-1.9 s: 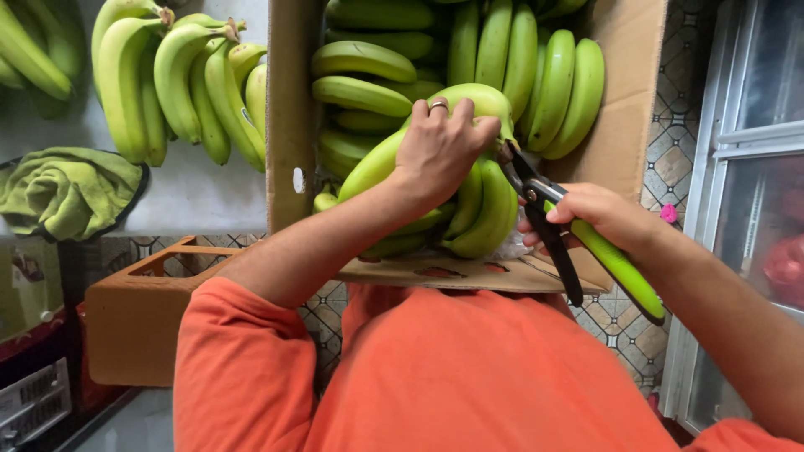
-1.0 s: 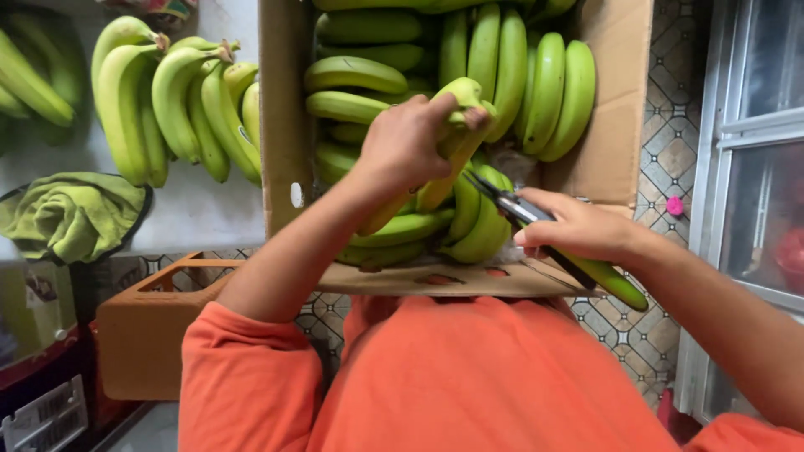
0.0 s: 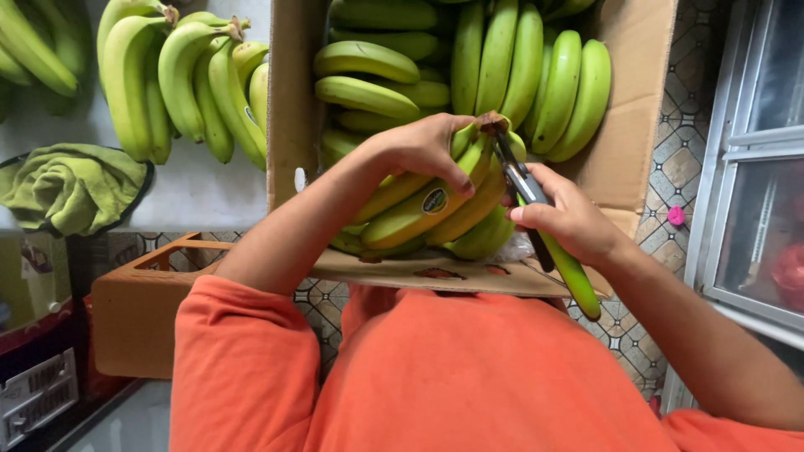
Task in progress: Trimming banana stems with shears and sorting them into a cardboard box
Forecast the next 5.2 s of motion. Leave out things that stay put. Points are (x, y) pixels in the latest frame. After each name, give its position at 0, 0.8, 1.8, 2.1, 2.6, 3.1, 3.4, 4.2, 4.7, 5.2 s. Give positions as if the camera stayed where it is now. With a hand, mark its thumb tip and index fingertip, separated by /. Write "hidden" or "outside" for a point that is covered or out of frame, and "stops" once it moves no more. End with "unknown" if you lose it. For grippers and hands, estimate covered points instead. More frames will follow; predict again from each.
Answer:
green and black pruning shears: (533, 206) (542, 206) (536, 202) (534, 198) (530, 192) (583, 198) (533, 84) (524, 84) stops
green banana bunch with sticker: (430, 195) (431, 199) (428, 198) (430, 196) (429, 193) (430, 183) (427, 195) (411, 206) (398, 204) (416, 189)
small green banana bunch: hidden hidden hidden hidden hidden hidden hidden (503, 208) (577, 166) (554, 133)
left hand: (472, 197)/(484, 152) (481, 201)/(478, 167) (466, 186)/(472, 149) (468, 181)/(469, 148) (467, 177)/(464, 144) (462, 174)/(473, 131) (458, 196)/(495, 144) (469, 212)/(477, 178) (429, 211)/(463, 180) (456, 178)/(451, 139)
right hand: (511, 215)/(502, 174) (526, 216)/(506, 179) (516, 203)/(508, 200) (515, 204)/(509, 200) (509, 194)/(509, 201) (560, 195)/(545, 192) (509, 100)/(551, 54) (487, 163)/(490, 147) (622, 112)/(599, 96) (592, 101)/(592, 75)

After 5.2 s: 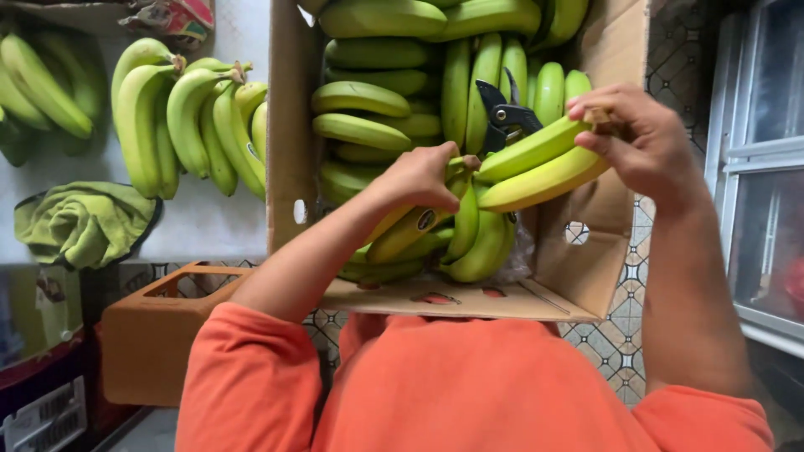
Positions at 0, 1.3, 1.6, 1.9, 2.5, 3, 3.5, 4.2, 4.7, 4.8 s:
green and black pruning shears: (507, 118) (507, 126) (531, 124) (552, 153) (537, 177) (526, 167) (530, 165) (535, 170) stops
small green banana bunch: (543, 166) (431, 108) (440, 114) (440, 117) (438, 121) (434, 123) (433, 120) (447, 136) (455, 140) (453, 137)
left hand: (453, 207)/(448, 169) (405, 69)/(445, 83) (415, 75)/(455, 97) (408, 83)/(447, 73) (413, 80)/(456, 117) (415, 81)/(454, 116) (414, 79)/(455, 111) (432, 97)/(450, 128) (441, 105)/(456, 133) (439, 106)/(455, 133)
right hand: (577, 136)/(576, 112) (485, 181)/(523, 109) (509, 167)/(564, 97) (548, 213)/(525, 152) (524, 211)/(516, 171) (524, 201)/(509, 157) (525, 194)/(509, 160) (527, 201)/(504, 163) (514, 182)/(514, 179) (513, 184)/(514, 179)

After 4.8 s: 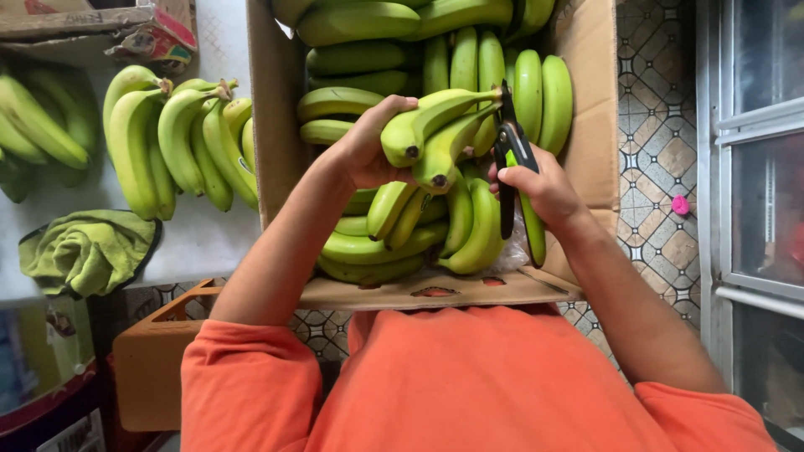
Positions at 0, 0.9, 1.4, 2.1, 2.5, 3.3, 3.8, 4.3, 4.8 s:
green and black pruning shears: (516, 153) (532, 137) (514, 140) (515, 131) (514, 131) (507, 139) (533, 149) (528, 136) (509, 138)
small green banana bunch: (433, 132) (420, 133) (442, 121) (460, 128) (470, 129) (433, 128) (423, 109) (169, 92) (48, 126)
left hand: (416, 102)/(435, 128) (407, 102)/(436, 95) (438, 130)/(431, 87) (456, 150)/(439, 97) (465, 159)/(445, 106) (413, 101)/(456, 109) (388, 93)/(431, 94) (158, 80)/(196, 59) (68, 124)/(12, 110)
right hand: (497, 171)/(498, 167) (506, 152)/(516, 133) (480, 159)/(534, 117) (481, 152)/(528, 110) (482, 149)/(528, 111) (478, 160)/(518, 109) (507, 143)/(529, 122) (504, 151)/(541, 103) (488, 151)/(520, 103)

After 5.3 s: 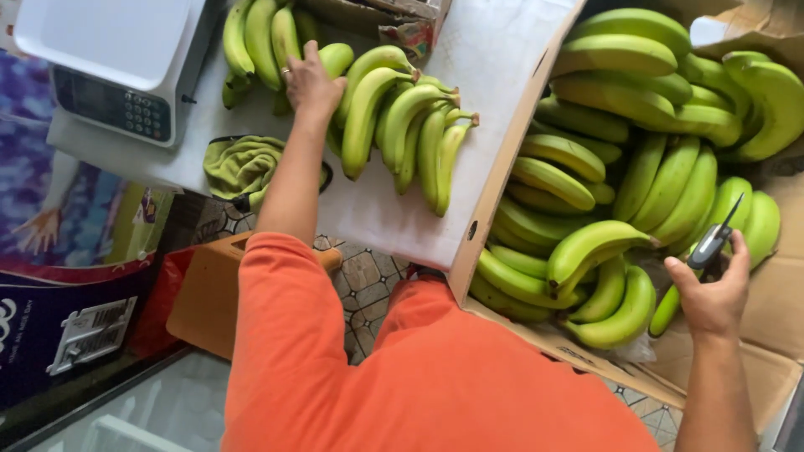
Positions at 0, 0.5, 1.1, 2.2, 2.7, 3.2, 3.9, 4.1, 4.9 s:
green and black pruning shears: (703, 254) (703, 252) (764, 272) (748, 283) (712, 290) (708, 292) (734, 294) (735, 294) (724, 296)
green banana bunch with sticker: (593, 251) (593, 251) (568, 250) (638, 263) (649, 261) (612, 221) (600, 243) (592, 239) (686, 209)
small green banana bunch: (332, 69) (324, 86) stops
left hand: (340, 79)/(314, 47) (403, 37)/(391, 26) (596, 274)/(624, 221) (674, 240)/(679, 216) (681, 291)/(683, 209) (617, 244)/(657, 191) (638, 262)/(627, 211) (612, 261)/(606, 221) (688, 218)/(703, 178)
right hand: (672, 260)/(735, 232) (667, 264)/(734, 231) (712, 271)/outside (714, 300)/(747, 260) (681, 313)/(733, 258) (678, 314)/(734, 261) (699, 306)/(764, 265) (699, 308)/(764, 267) (698, 314)/(733, 266)

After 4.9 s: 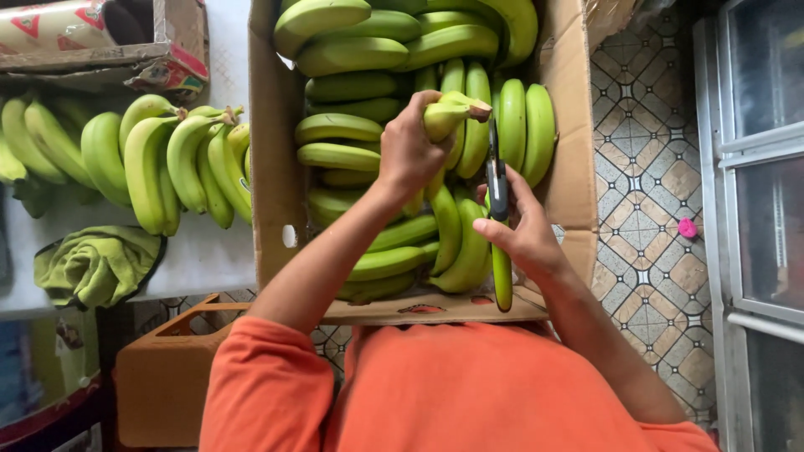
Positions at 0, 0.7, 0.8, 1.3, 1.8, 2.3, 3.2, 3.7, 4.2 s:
green and black pruning shears: (498, 198) (505, 195) (503, 196) (484, 211) (489, 202) (496, 206) (521, 179) (526, 184) (531, 176)
green banana bunch with sticker: (442, 132) (420, 166) (423, 173) (415, 137) (426, 145) (431, 150) (418, 151) (412, 157) (405, 132)
left hand: (452, 139)/(440, 98) (421, 137)/(412, 131) (421, 151)/(415, 131) (433, 155)/(405, 93) (439, 172)/(419, 108) (440, 175)/(430, 113) (426, 151)/(417, 95) (395, 135)/(406, 81) (367, 95)/(394, 83)
right hand: (477, 226)/(499, 167) (492, 221)/(489, 175) (489, 223)/(488, 175) (470, 250)/(465, 174) (478, 234)/(465, 177) (490, 229)/(469, 188) (514, 200)/(495, 163) (536, 196)/(493, 167) (545, 187)/(501, 154)

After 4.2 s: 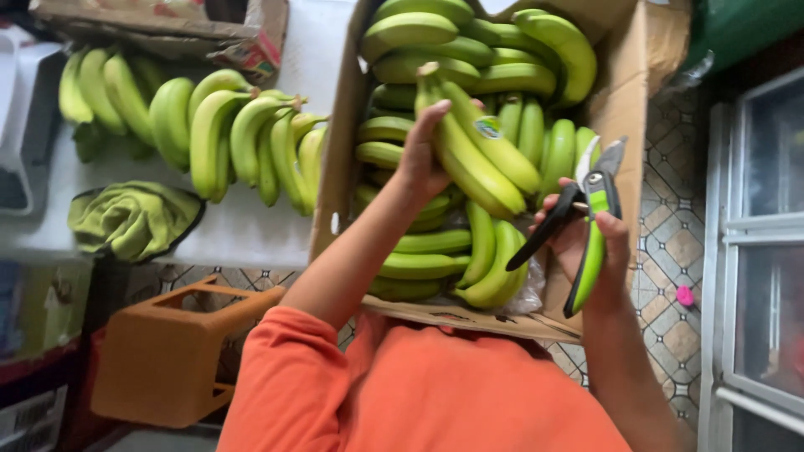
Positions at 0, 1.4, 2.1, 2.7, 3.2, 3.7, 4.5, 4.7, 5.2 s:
green and black pruning shears: (590, 203) (499, 209) (501, 210) (492, 209) (564, 213) (614, 235) (640, 237) (652, 238) (685, 244)
green banana bunch with sticker: (475, 144) (87, 106) (144, 104) (161, 94) (145, 105) stops
curved green banana bunch: (492, 264) (492, 264) (492, 264) (492, 264) (492, 264) (492, 264) (495, 246) (494, 247) (510, 263)
left hand: (447, 105)/(468, 100) (42, 85)/(95, 78) (145, 68)/(135, 71) (183, 84)/(146, 71) (240, 117)/(244, 140) (487, 270)/(479, 273) (515, 287)/(518, 288) (522, 291)/(522, 293) (495, 269)/(546, 265)
right hand: (605, 214)/(563, 180) (506, 207)/(483, 189) (506, 203)/(494, 191) (496, 203)/(483, 186) (571, 215)/(550, 190) (627, 239)/(595, 205) (644, 243)/(612, 221) (658, 241)/(630, 221) (708, 252)/(662, 212)

